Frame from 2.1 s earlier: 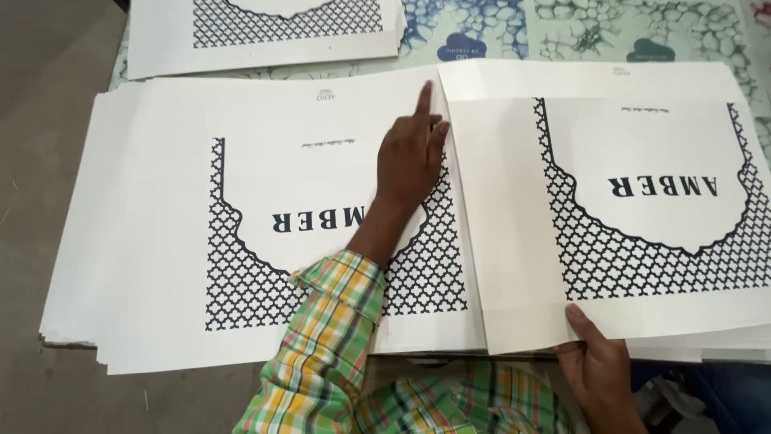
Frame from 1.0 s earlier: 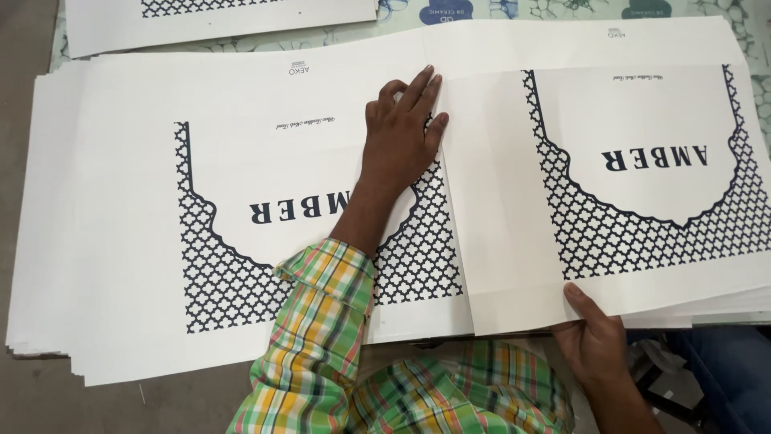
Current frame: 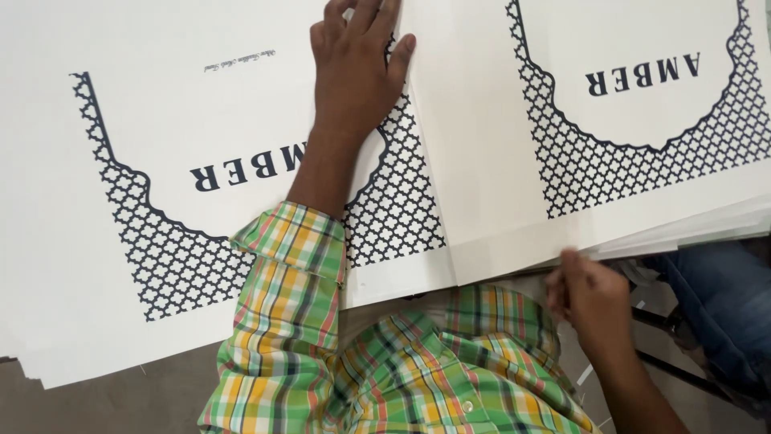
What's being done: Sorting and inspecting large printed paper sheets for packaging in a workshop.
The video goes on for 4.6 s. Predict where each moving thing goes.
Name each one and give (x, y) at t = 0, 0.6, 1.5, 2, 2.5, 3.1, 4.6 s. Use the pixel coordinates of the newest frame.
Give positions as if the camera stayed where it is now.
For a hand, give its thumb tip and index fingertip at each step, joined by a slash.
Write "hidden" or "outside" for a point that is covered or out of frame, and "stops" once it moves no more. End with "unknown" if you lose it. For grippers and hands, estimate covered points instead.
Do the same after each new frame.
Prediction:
left hand: (410, 41)/outside (410, 36)/outside (406, 38)/outside (407, 10)/outside (449, 251)/(411, 179) (441, 246)/(437, 192) (457, 256)/(400, 180)
right hand: (573, 254)/(553, 282) (465, 286)/(461, 251) (460, 291)/(459, 255) (461, 295)/(458, 259) (467, 289)/(456, 244) (389, 33)/outside (400, 103)/(402, 33)

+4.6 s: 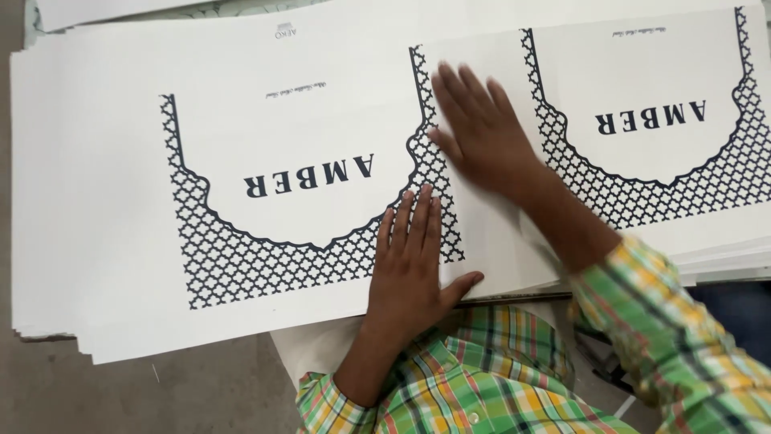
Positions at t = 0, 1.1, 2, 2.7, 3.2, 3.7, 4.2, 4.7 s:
white AMBER printed paper sheet: (133, 7) hidden outside outside (282, 184) (270, 197) (273, 192) (274, 190)
left hand: (479, 271)/(432, 199) (450, 250)/(437, 200) outside (266, 156)/(284, 129) (366, 329)/(366, 298) (377, 327)/(367, 300) (382, 326)/(366, 297) (410, 307)/(394, 276)
right hand: (433, 134)/(439, 77) (465, 301)/(464, 245) (480, 272)/(468, 245) (468, 278)/(458, 250) (467, 234)/(492, 180) (447, 231)/(479, 172) stops

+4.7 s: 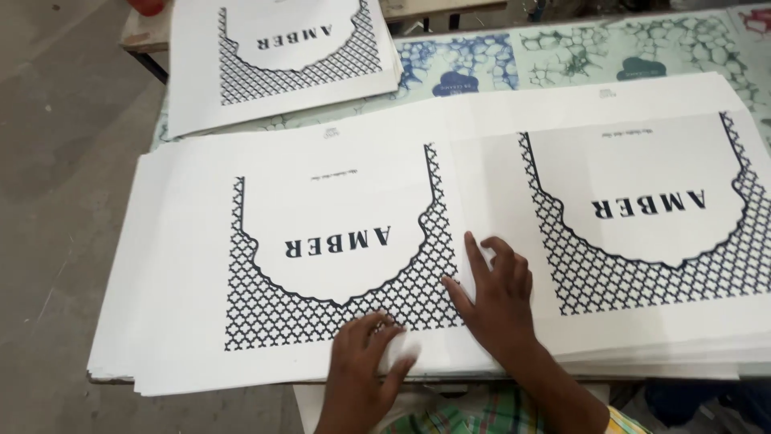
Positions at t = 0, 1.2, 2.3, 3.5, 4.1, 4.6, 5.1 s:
white AMBER printed paper sheet: (301, 246) (303, 256) (301, 266) stops
left hand: (410, 358)/(397, 326) (451, 141)/(438, 109) (460, 202)/(449, 166) (448, 196)/(450, 179) (420, 168)/(422, 159) (415, 173)/(419, 167) (431, 195)/(433, 165)
right hand: (446, 284)/(469, 238) (446, 302)/(463, 246) (441, 318)/(455, 264) (444, 315)/(451, 265) (428, 126)/(428, 107) unknown

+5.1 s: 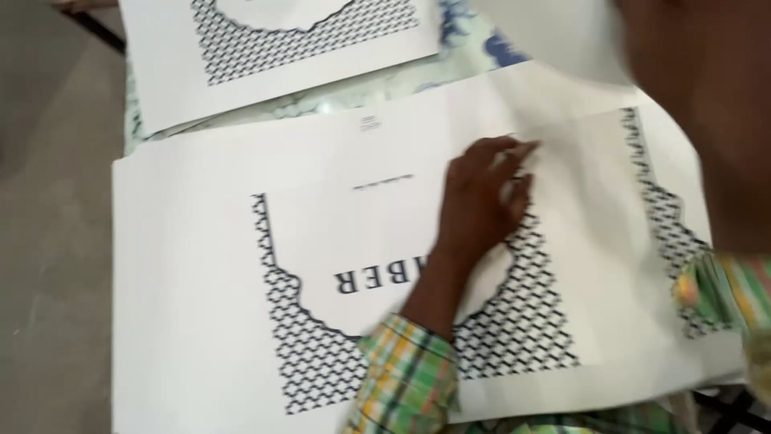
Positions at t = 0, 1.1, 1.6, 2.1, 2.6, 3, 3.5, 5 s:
white AMBER printed paper sheet: (566, 30) outside outside outside outside outside outside outside
left hand: (525, 181)/(533, 143) (551, 177)/(555, 131) (543, 184)/(542, 138) (547, 184)/(545, 137) (547, 186)/(542, 140) (546, 184)/(542, 141) (546, 186)/(542, 140) (542, 130)/(524, 103)
right hand: outside (664, 369)/(645, 343) (659, 370)/(639, 346) (666, 388)/(652, 399) (610, 428)/(620, 398) (596, 421)/(599, 386) stops

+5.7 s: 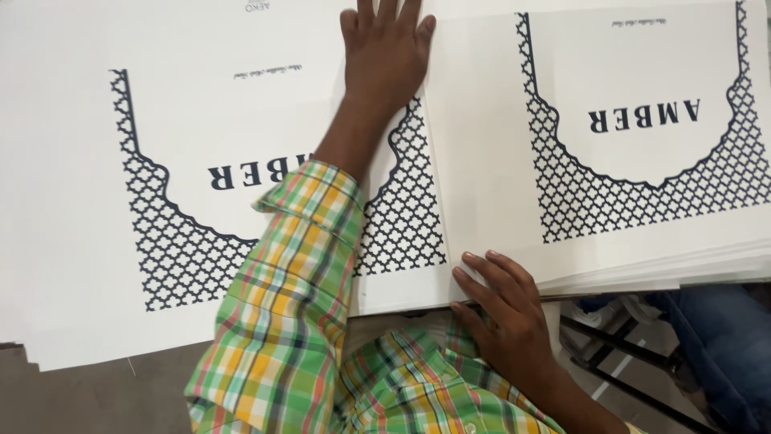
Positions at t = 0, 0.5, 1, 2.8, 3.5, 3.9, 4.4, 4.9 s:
white AMBER printed paper sheet: hidden hidden hidden outside outside outside (201, 105) (391, 171)
right hand: (456, 307)/(460, 272) (461, 301)/(462, 275) (461, 301)/(459, 277) (392, 13)/outside (441, 275)/(454, 214) (440, 290)/(448, 225) (486, 233)/(477, 177) (470, 212)/(474, 188)

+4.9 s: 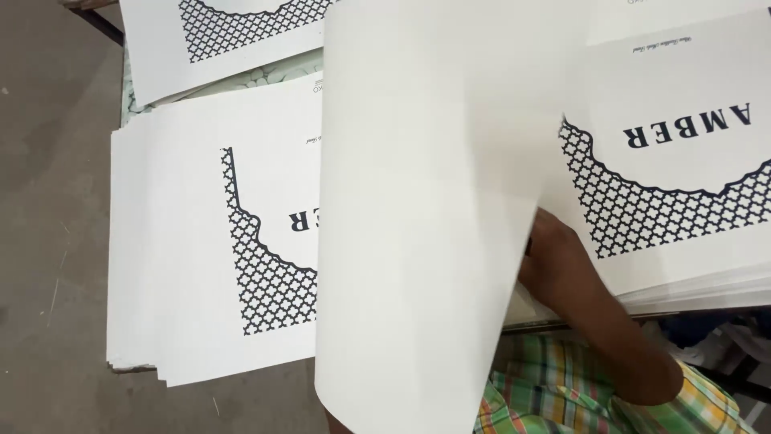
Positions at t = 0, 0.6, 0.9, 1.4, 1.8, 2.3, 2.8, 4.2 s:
white AMBER printed paper sheet: (428, 217) (297, 219) (287, 225) (306, 219) stops
left hand: (374, 350)/(375, 321) (372, 314)/(341, 281) (331, 281)/(266, 260) (434, 192)/(425, 159) (446, 135)/(442, 117) (442, 129)/(442, 119) stops
right hand: (502, 244)/(503, 223) (421, 253)/(448, 191) (423, 253)/(449, 193) (427, 250)/(453, 190) (429, 251)/(451, 192) (426, 250)/(450, 191) (426, 249)/(449, 190) (427, 246)/(441, 192)

